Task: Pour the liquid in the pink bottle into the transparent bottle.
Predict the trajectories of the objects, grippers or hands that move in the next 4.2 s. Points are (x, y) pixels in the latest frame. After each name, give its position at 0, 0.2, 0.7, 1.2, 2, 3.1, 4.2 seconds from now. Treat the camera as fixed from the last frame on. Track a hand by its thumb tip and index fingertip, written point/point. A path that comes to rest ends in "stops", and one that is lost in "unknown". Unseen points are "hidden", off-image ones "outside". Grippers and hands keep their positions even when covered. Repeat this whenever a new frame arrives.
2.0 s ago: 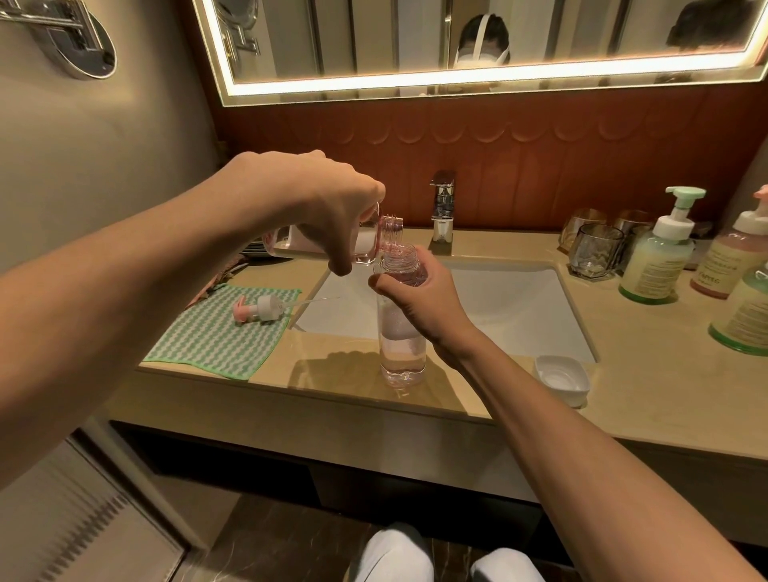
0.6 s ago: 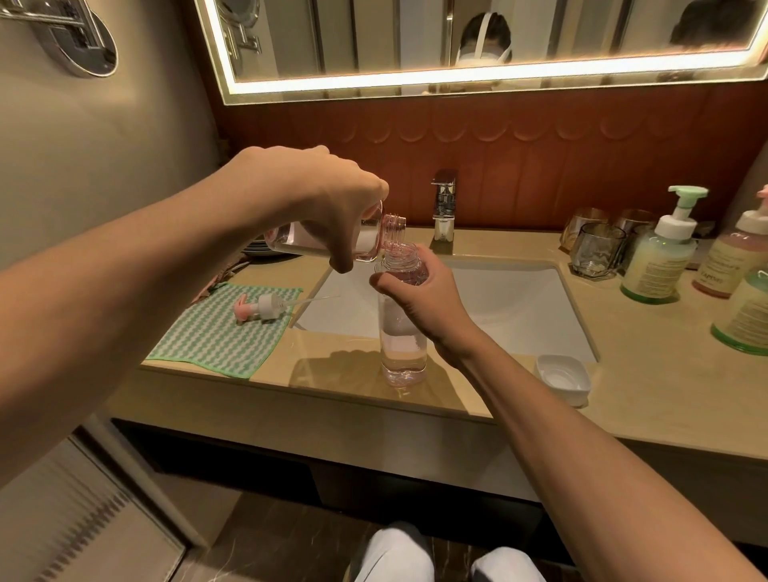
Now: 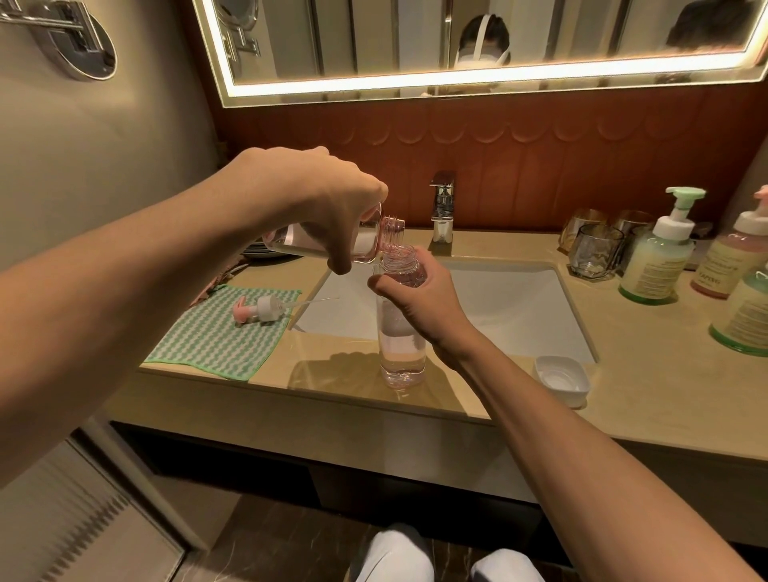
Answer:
pink bottle: (331, 229) (331, 229) (332, 228) (332, 227) (334, 225) (336, 223) (342, 217)

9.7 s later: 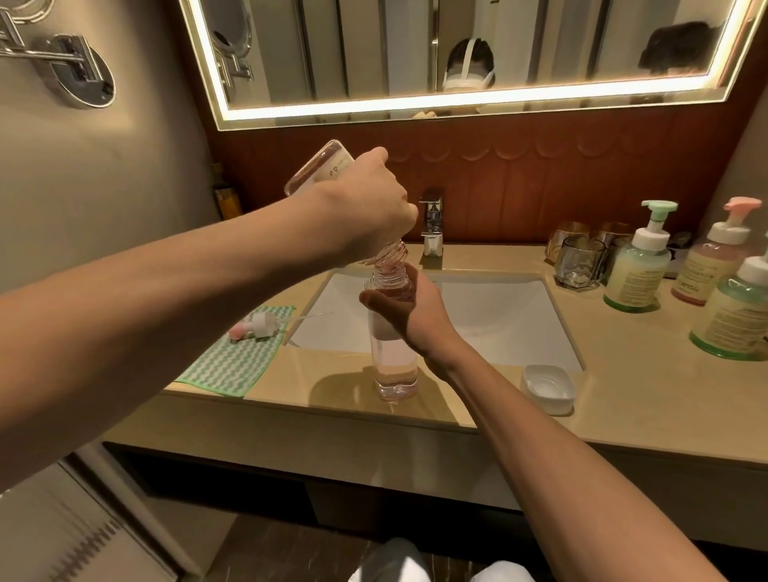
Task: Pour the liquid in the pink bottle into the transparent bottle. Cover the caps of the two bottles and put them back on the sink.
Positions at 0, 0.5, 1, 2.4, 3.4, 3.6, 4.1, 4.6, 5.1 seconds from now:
pink bottle: (344, 202) (321, 275) (315, 341) stops
tall transparent bottle: (392, 337) (391, 333) (387, 335) (425, 338) (461, 337) stops
white bottle cap: (548, 389) (548, 389) (548, 389) (548, 389) (530, 266) (501, 237) (467, 267) (453, 274) (458, 274)
left hand: (357, 229)/(380, 204) (359, 291)/(336, 246) (345, 342)/(308, 295) (448, 362)/(417, 325) (482, 381)/(456, 336) (480, 382)/(456, 336) (479, 384)/(456, 331) (474, 392)/(450, 341) (475, 395)/(451, 344)
right hand: (360, 290)/(378, 264) (362, 294)/(376, 274) (360, 292)/(378, 272) (488, 306)/(493, 314) (546, 230)/(529, 253) (528, 206)/(520, 222) (446, 273)/(489, 253) (422, 279)/(456, 246) (434, 264)/(464, 244)

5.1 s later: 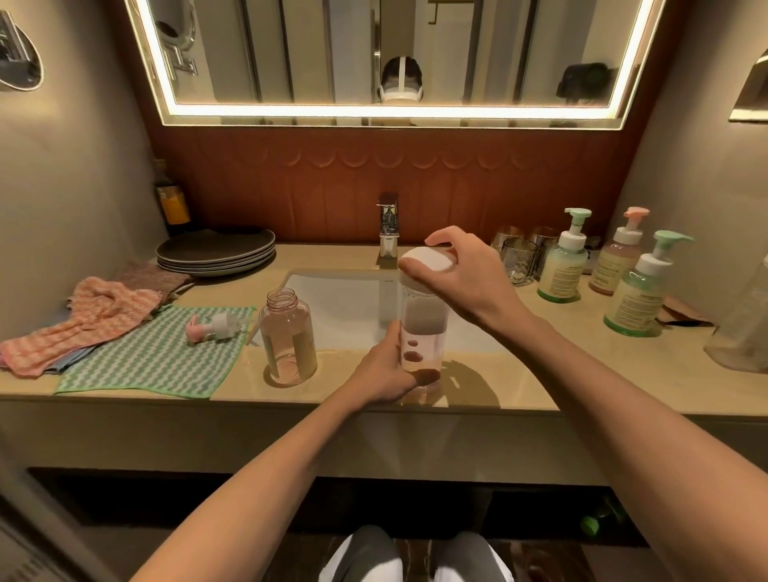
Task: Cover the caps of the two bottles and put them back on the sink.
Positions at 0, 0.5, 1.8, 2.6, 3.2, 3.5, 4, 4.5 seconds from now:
white bottle cap: (427, 265) (421, 269) (421, 270) (422, 268) (415, 267) (421, 270) (435, 270) (449, 271)
left hand: (439, 378)/(415, 333) (438, 376)/(414, 334) (438, 382)/(411, 333) (441, 376)/(407, 345) (441, 368)/(399, 336) (449, 381)/(405, 343) (310, 308)/(306, 313) (300, 354)/(264, 326)
right hand: (404, 257)/(427, 241) (426, 254)/(416, 242) (407, 259)/(424, 240) (408, 282)/(432, 239) (395, 274)/(431, 242) (390, 281)/(435, 240) (372, 246)/(380, 245) (265, 294)/(286, 280)

